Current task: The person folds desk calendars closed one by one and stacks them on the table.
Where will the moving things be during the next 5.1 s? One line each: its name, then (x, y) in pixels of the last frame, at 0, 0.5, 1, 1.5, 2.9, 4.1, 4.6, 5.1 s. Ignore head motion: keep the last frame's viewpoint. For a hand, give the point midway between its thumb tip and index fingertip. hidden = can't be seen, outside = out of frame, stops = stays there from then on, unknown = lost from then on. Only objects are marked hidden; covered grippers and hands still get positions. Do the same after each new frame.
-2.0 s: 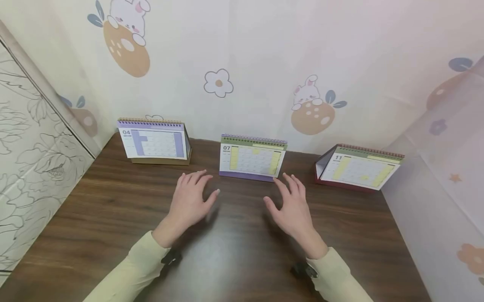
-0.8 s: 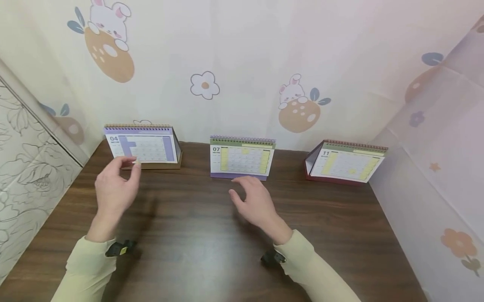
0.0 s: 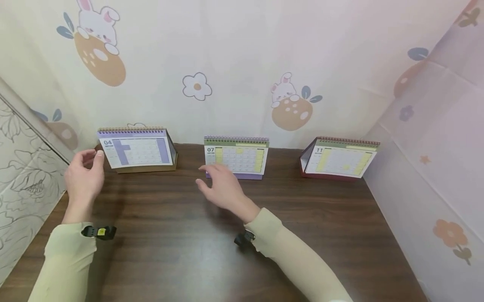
desk calendar with tan cardboard base: (138, 150) (138, 150) (138, 150) (138, 151) (137, 158) (137, 159) stops
left hand: (98, 150) (99, 139) (99, 129) (100, 131) (98, 137) (105, 136) (107, 130) (105, 129)
right hand: (204, 175) (196, 163) (182, 151) (168, 148) (172, 150) (170, 141) (170, 140) (173, 137)

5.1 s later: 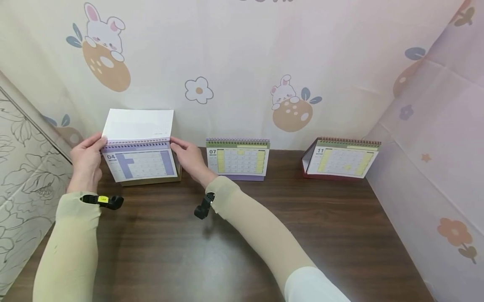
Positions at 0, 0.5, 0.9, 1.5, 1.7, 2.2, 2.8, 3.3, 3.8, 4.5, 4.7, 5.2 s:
left hand: (111, 132) (108, 134) (106, 135) (105, 136) (104, 135) (101, 136) (100, 138) unknown
right hand: (175, 140) (175, 139) (174, 138) (174, 137) (173, 138) (173, 139) (173, 140) (173, 142) (174, 146) (176, 150) stops

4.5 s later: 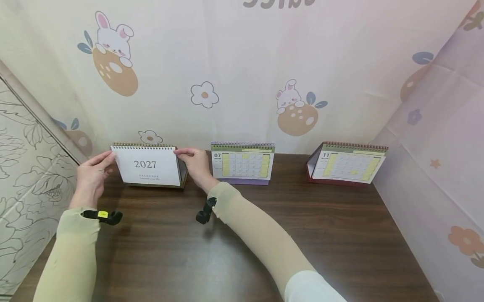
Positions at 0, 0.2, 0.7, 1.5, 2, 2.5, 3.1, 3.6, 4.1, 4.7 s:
desk calendar with tan cardboard base: (147, 166) (148, 166) (148, 166) (148, 166) (148, 166) (150, 171) (152, 180) (159, 189) (169, 200) (182, 208)
left hand: (118, 152) (120, 153) (122, 152) (122, 155) (122, 155) (124, 159) (124, 169) (130, 181) (137, 191) (147, 202)
right hand: (182, 153) (182, 154) (182, 154) (182, 160) (183, 161) (185, 165) (189, 175) (199, 185) (212, 199) (230, 207)

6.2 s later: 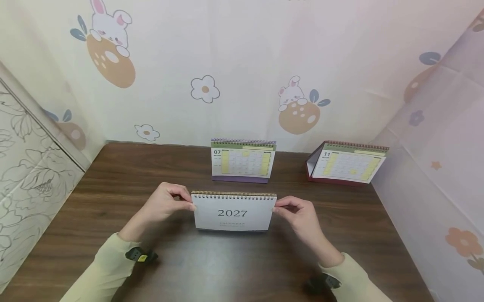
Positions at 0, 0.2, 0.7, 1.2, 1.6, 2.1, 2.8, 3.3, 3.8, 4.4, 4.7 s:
left hand: (200, 208) (204, 206) (204, 207) (205, 215) (205, 216) (206, 214) (206, 213) (207, 211) stops

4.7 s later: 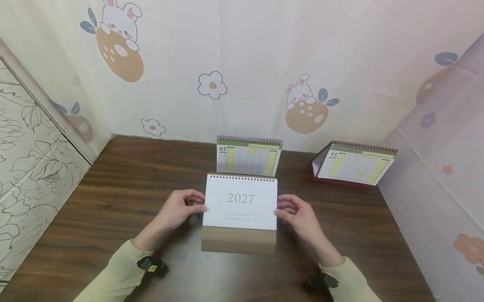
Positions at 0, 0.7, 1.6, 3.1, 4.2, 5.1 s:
desk calendar with tan cardboard base: (240, 211) (241, 218) (239, 229) stops
left hand: (213, 206) (216, 205) (215, 214) (219, 209) (232, 226) (233, 226)
right hand: (283, 207) (281, 208) (277, 218) (275, 218) unknown

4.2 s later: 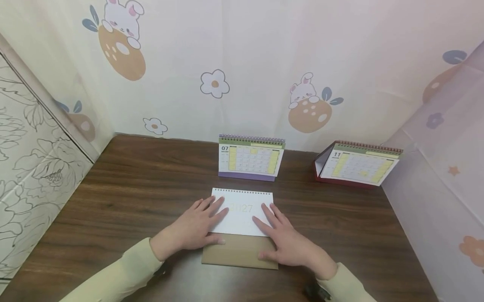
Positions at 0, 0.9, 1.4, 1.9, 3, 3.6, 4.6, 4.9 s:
desk calendar with tan cardboard base: (240, 226) (241, 227) (241, 225) (241, 224) (238, 223) (232, 217) (209, 216) (200, 215)
left hand: (234, 226) (235, 226) (236, 224) (223, 212) (215, 207) (209, 202) (188, 197) (180, 196)

